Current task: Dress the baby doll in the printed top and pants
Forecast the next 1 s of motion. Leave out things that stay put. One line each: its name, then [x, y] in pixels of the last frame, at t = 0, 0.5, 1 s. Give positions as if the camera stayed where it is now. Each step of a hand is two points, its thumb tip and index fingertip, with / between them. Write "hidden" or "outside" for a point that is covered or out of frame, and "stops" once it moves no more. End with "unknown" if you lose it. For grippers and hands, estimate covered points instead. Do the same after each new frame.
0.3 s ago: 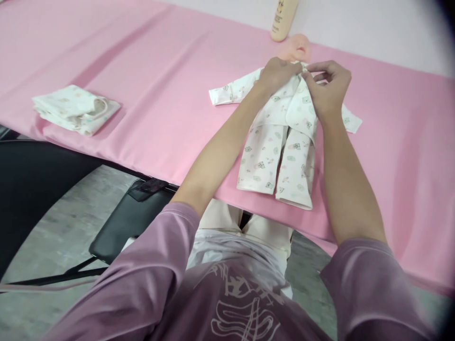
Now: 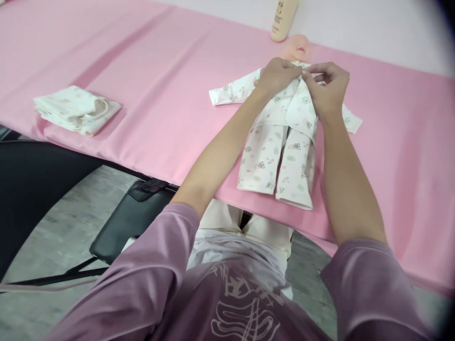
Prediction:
left hand: [299, 71]/[290, 79] [300, 63]/[299, 64] [309, 67]/[310, 68]
right hand: [303, 78]/[305, 72] [307, 76]/[300, 65] [306, 74]/[312, 61]

